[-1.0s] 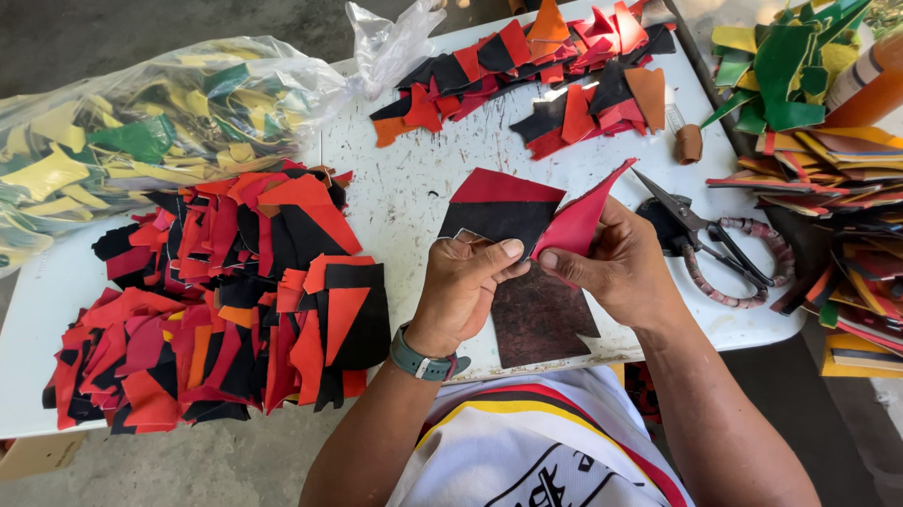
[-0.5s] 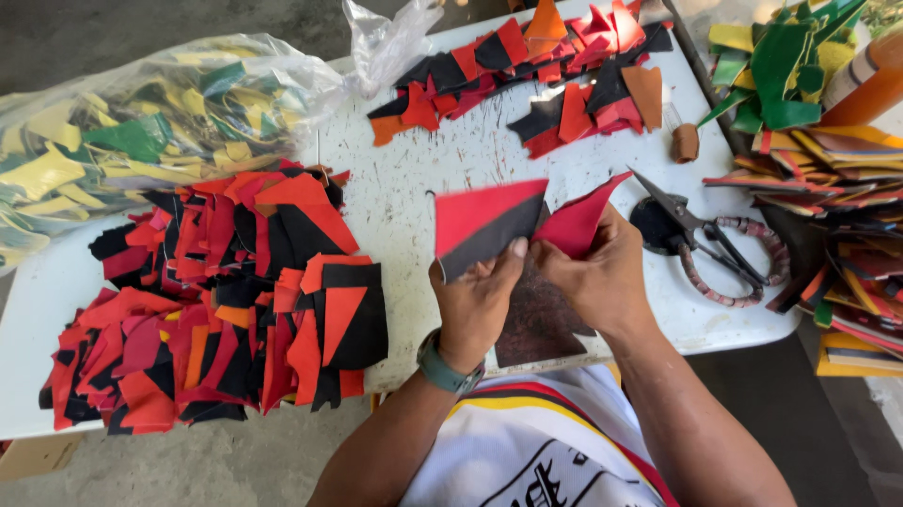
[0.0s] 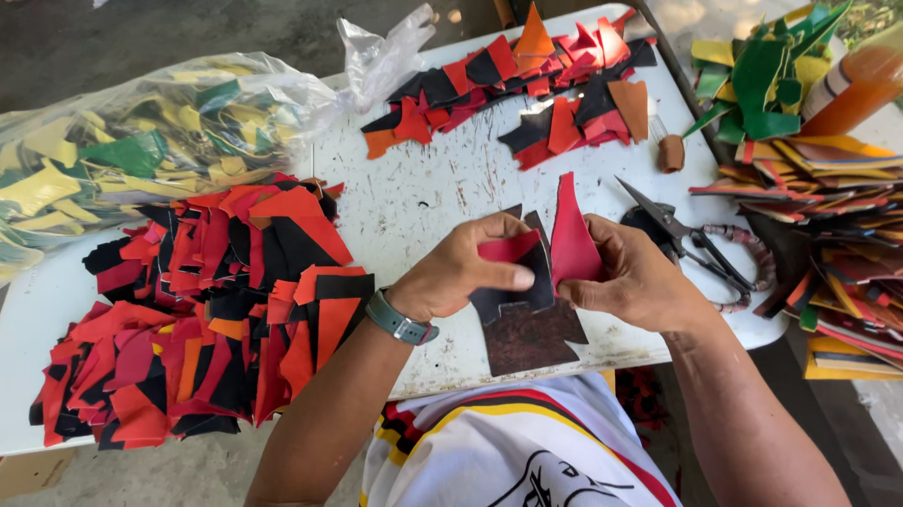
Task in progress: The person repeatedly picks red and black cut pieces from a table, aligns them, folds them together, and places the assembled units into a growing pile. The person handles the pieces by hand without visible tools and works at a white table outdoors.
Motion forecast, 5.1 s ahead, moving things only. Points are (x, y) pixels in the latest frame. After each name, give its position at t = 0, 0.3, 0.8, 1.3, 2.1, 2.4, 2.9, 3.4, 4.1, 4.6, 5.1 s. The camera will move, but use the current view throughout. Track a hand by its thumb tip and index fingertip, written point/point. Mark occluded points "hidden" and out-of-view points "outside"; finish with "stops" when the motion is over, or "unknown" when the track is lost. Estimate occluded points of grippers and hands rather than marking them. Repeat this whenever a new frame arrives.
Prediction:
red and black joined leather piece: (514, 272) (509, 265) (507, 263) (506, 265) (495, 262) (498, 263) (495, 264) (497, 269) (501, 272) (492, 283) (490, 285)
red tapered leather piece: (573, 242) (584, 262) (563, 251) (560, 251) (558, 256) (556, 256) (551, 257) (546, 257) (547, 259) (543, 256) (544, 268)
left hand: (530, 281)/(540, 241) (523, 267)/(514, 243) (519, 264)/(507, 241) (522, 266)/(508, 245) (511, 267)/(495, 242) (513, 269)/(497, 243) (511, 270)/(495, 244) (509, 275)/(492, 250) (515, 278)/(501, 251) (516, 265)/(511, 260) (508, 265)/(509, 262)
right hand: (557, 292)/(546, 244) (554, 287)/(565, 276) (546, 279)/(546, 259) (544, 283)/(542, 264) (540, 278)/(541, 262) (539, 277)/(537, 258) (536, 280)/(534, 259) (534, 280)/(529, 269) (534, 281)/(526, 265) (532, 281)/(522, 268) (531, 264)/(533, 252)

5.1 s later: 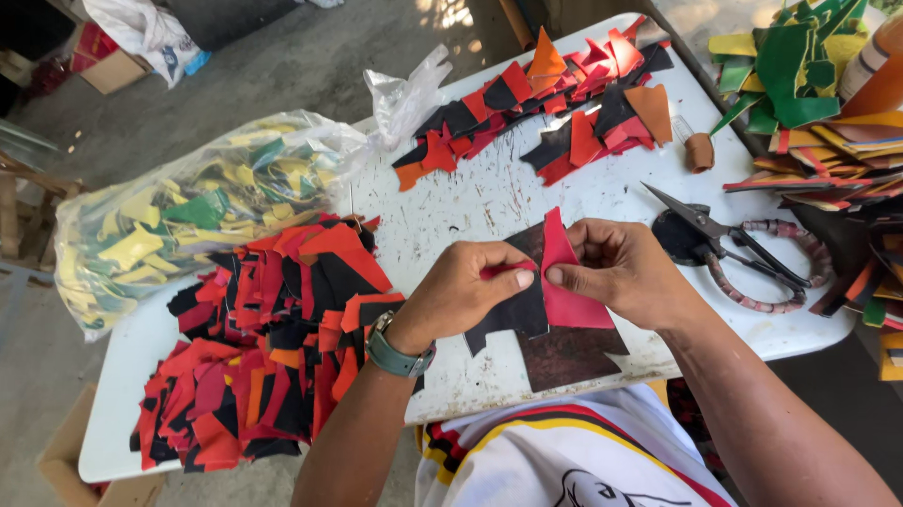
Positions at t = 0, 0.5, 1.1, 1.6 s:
red and black joined leather piece: (514, 300) (513, 304) (521, 307) (529, 309)
right hand: (553, 275)/(555, 264) (548, 277)/(553, 265) (555, 271)/(558, 267) (556, 294)/(554, 287)

